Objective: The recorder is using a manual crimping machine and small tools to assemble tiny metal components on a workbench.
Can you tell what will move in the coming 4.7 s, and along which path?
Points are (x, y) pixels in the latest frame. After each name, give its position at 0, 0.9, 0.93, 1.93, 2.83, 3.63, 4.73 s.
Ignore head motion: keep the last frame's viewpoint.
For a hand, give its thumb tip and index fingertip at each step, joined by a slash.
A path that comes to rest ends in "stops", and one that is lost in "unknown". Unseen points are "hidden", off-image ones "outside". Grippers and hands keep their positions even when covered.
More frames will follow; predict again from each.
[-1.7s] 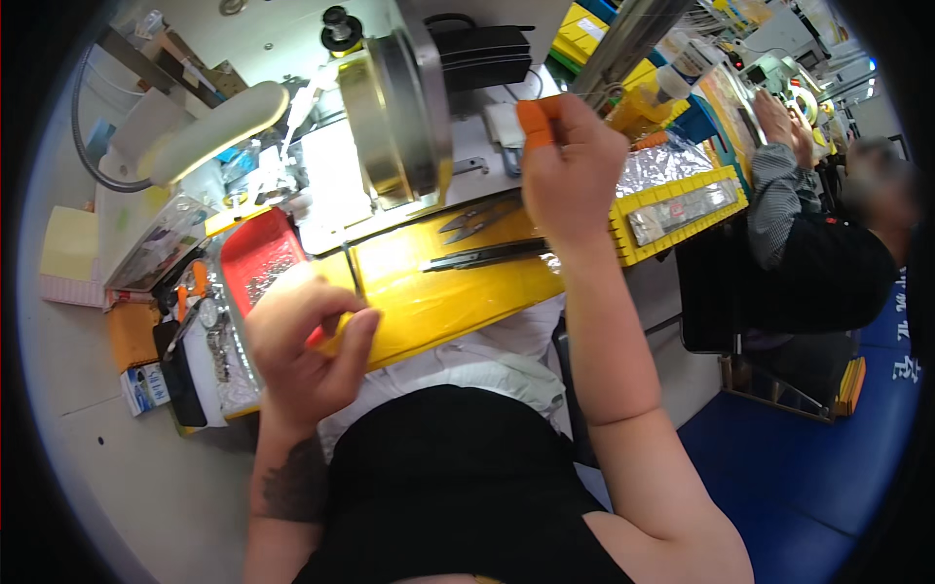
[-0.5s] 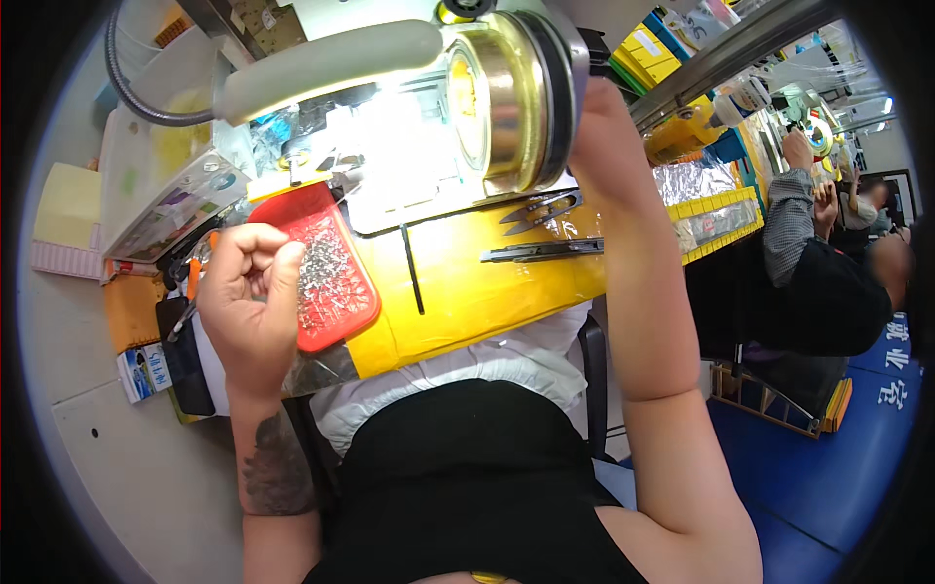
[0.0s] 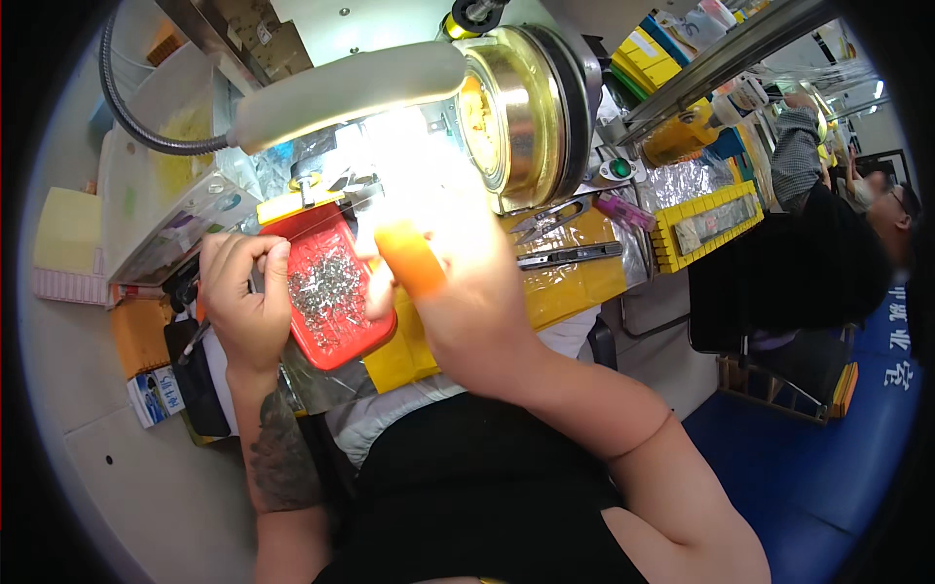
tiny metal component: hidden hidden hidden (325, 287) (305, 286) (285, 280) (367, 140)
left hand: (281, 245)/(276, 247) (314, 202)/(296, 221) (290, 175)/(272, 197) (316, 288)/(309, 285) (293, 285)/(296, 285) (283, 291)/(279, 284) (337, 140)/(339, 115)
right hand: (375, 237)/(382, 228) (368, 383)/(383, 361) (380, 371)/(404, 349) (460, 292)/(481, 288) (332, 292)/(333, 278) (320, 296)/(320, 280) (381, 154)/(378, 133)

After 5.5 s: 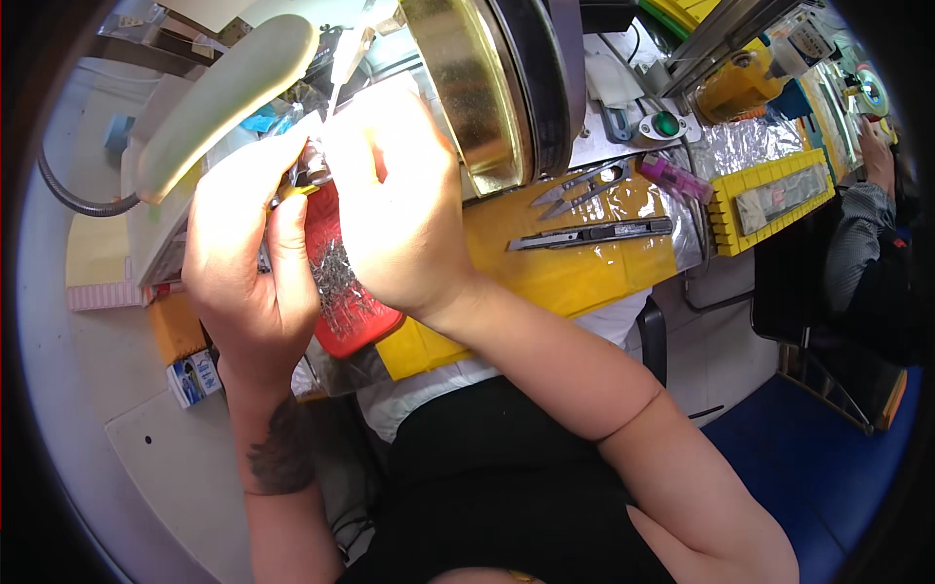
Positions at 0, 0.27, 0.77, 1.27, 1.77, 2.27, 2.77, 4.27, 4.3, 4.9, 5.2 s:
metal clamp with yellow lever: (298, 181) (300, 184) (303, 184) (301, 179) (321, 188) stops
left hand: (285, 195)/(292, 145) (286, 206)/(293, 147) (284, 212)/(288, 148) (321, 204)/(289, 134) (307, 172)/(278, 114) (372, 272)/(341, 245) (308, 217)/(301, 211) (262, 147)/(270, 105) (262, 139)/(269, 97) (297, 203)/(288, 165) (348, 235)/(334, 228)
right hand: (334, 139)/(331, 145) (332, 144)/(329, 150) (328, 169)/(325, 134) (319, 195)/(317, 156) (334, 163)/(327, 132) (558, 243)/(542, 239) (663, 69)/(650, 43) (362, 334)/(359, 313) (360, 337)/(356, 318) (346, 203)/(348, 187) (344, 164)/(346, 167)

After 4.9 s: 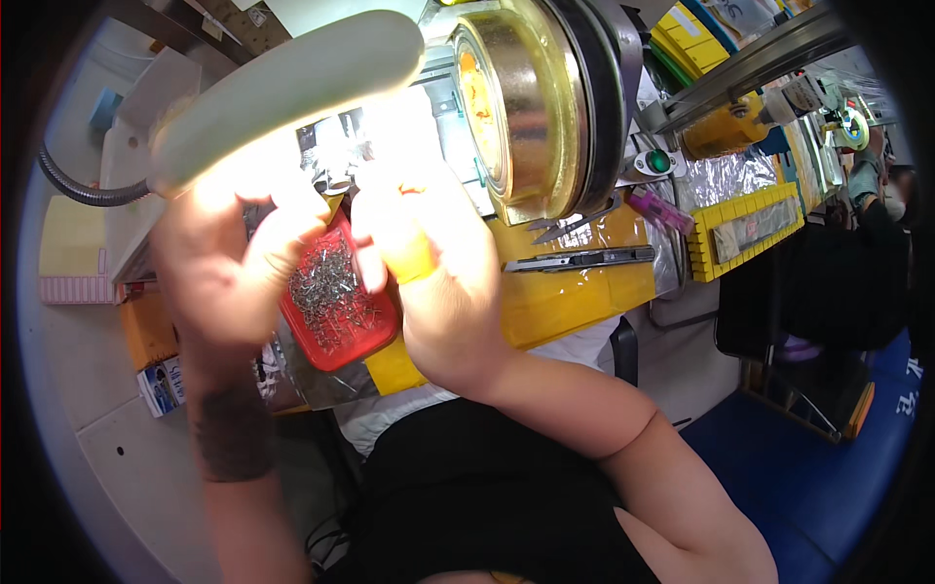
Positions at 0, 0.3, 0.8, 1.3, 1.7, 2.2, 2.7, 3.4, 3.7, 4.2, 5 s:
metal clamp with yellow lever: (335, 178) (335, 178) (335, 178) (335, 178) (335, 178) (312, 199) (316, 186) (324, 200) (320, 192) stops
left hand: (300, 212)/(294, 171) (350, 250)/(340, 243) (256, 179)/(240, 178) (412, 379)/(396, 364) (259, 245)/(235, 222) (310, 205)/(282, 143) (329, 262)/(315, 148) (347, 241)/(293, 129) (285, 199)/(264, 93) (354, 111)/(369, 92) (343, 273)/(319, 272)
right hand: (358, 218)/(358, 200) (355, 176)/(358, 180) (346, 181)/(352, 198) (362, 163)/(363, 190) (365, 161)/(364, 187) (357, 158)/(356, 162) (351, 152)/(352, 152) (362, 148)/(359, 145) (367, 172)/(363, 171) (380, 109)/(369, 99) (501, 423)/(526, 407)

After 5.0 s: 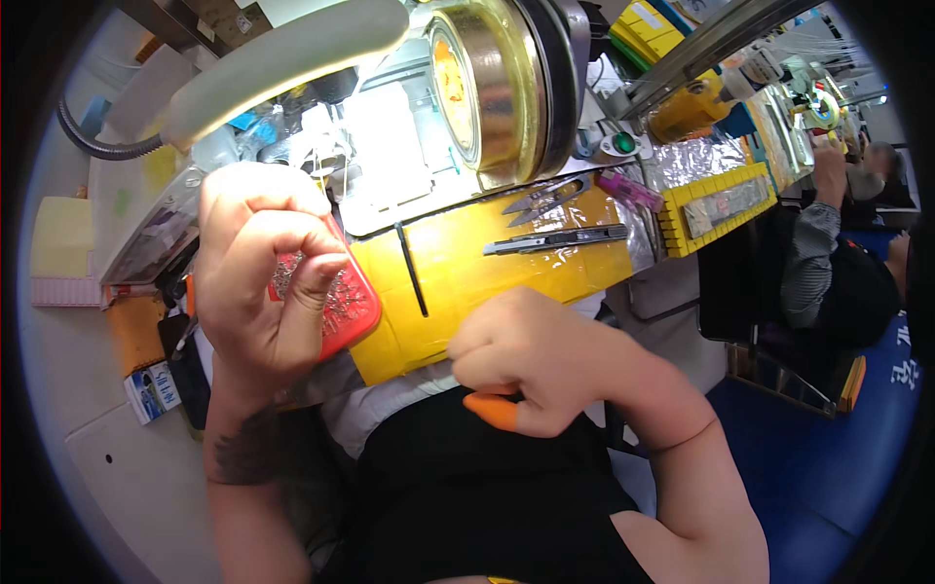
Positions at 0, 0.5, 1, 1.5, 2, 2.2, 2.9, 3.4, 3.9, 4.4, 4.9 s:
metal thread snips: (546, 199) (546, 199) (546, 199) (546, 199) (546, 199) (546, 199) (546, 199) (557, 206) (617, 239) (592, 327) (633, 215)
thin black stick tool: (412, 272) (407, 271) (439, 216) (459, 244) (457, 246) (433, 246) (449, 263) stops
left hand: (345, 244)/(322, 242) (359, 255)/(351, 260) (359, 247)/(350, 250) (349, 236)/(347, 246) (355, 246)/(347, 249) (353, 237)/(349, 245) (349, 244)/(345, 252) (223, 224)/(213, 235) (261, 182)/(258, 195) (288, 201)/(279, 211) (285, 204)/(285, 165)
right hand: (496, 402)/(521, 383) (437, 302)/(435, 284) (443, 224)/(442, 199) (457, 250)/(456, 228) (445, 263)/(449, 240) (449, 283)/(434, 257) (622, 199)/(612, 163) (571, 217)/(563, 200) (603, 254)/(611, 234) (594, 318)/(614, 306) (620, 210)/(627, 197)

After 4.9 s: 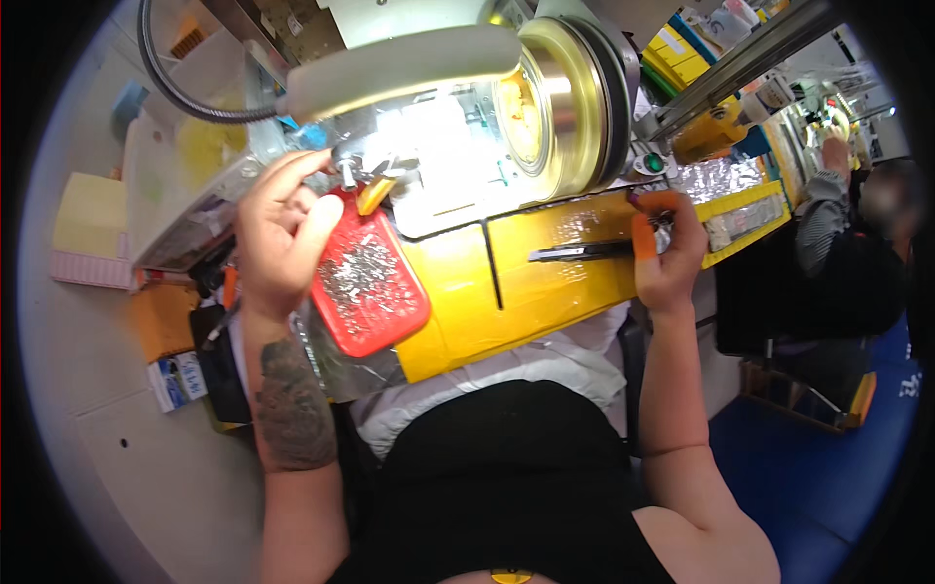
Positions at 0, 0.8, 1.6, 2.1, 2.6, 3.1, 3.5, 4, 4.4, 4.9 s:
metal thread snips: (654, 225) (651, 226) (649, 223) (648, 224) (531, 373) (461, 219) (449, 207) (442, 203) (539, 288) (608, 227)
left hand: (334, 204)/(334, 168) (336, 183)/(343, 175) (328, 182)/(335, 175) (323, 180)/(326, 186) (266, 181)/(288, 157) (255, 153)/(283, 122) (243, 165)/(266, 164) (238, 145)/(278, 93) (154, 103)/(175, 108) (138, 123)/(138, 113)
right hand: (642, 222)/(648, 210) (634, 219)/(640, 208) (634, 219)/(639, 204) (635, 220)/(639, 203) (517, 395)/(495, 363) (462, 187)/(422, 233) (445, 169)/(426, 217) (439, 169)/(431, 215) (555, 268)/(512, 291) (580, 253)/(584, 224)

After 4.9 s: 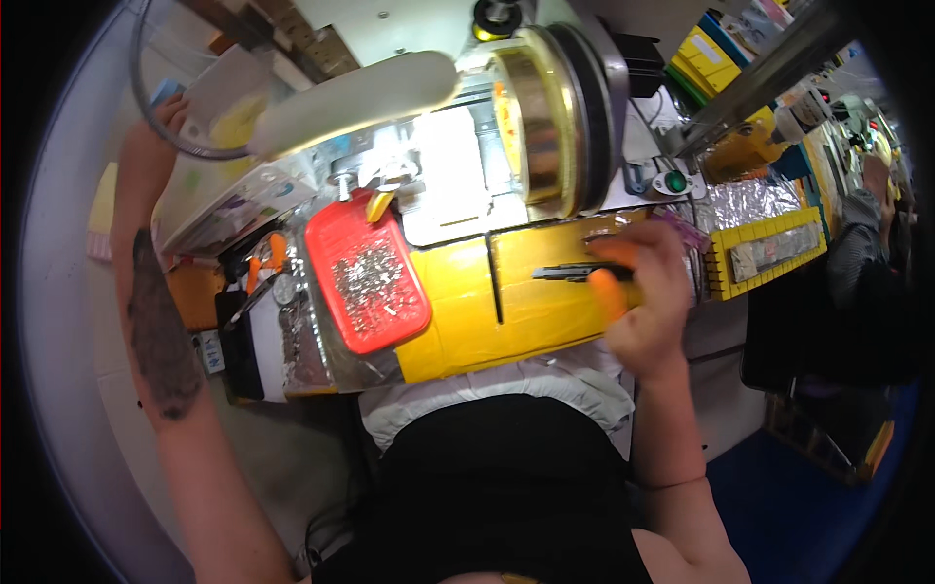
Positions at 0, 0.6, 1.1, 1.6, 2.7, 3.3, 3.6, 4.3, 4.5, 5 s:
white glue bottle: (802, 112) (802, 112) (802, 112) (802, 112) (802, 112) (802, 112) (802, 112) (589, 133) (495, 141) (537, 142)
metal clamp with yellow lever: (378, 191) (378, 191) (366, 198) (345, 191) hidden hidden hidden hidden hidden hidden
tiny metal component: hidden hidden hidden hidden (404, 209) (430, 226) (409, 211) (433, 219) (437, 220) (441, 218)
left hand: (147, 138)/(148, 128) (374, 354)/(360, 346) (364, 227)/(320, 162) (327, 206)/(332, 131) (391, 219)/(370, 205) (417, 240)/(397, 227) (373, 223)/(369, 203) (408, 220)/(407, 212) (412, 222)/(411, 215) (416, 222)/(417, 213)
right hand: (580, 271)/(584, 240) (399, 183)/(397, 183) (410, 162)/(397, 160) (404, 156)/(395, 157) (434, 219)/(432, 205) (483, 283)/(472, 245) (805, 141)/(814, 131) (714, 166)/(675, 37) (583, 159)/(566, 57) (662, 163)/(628, 53)

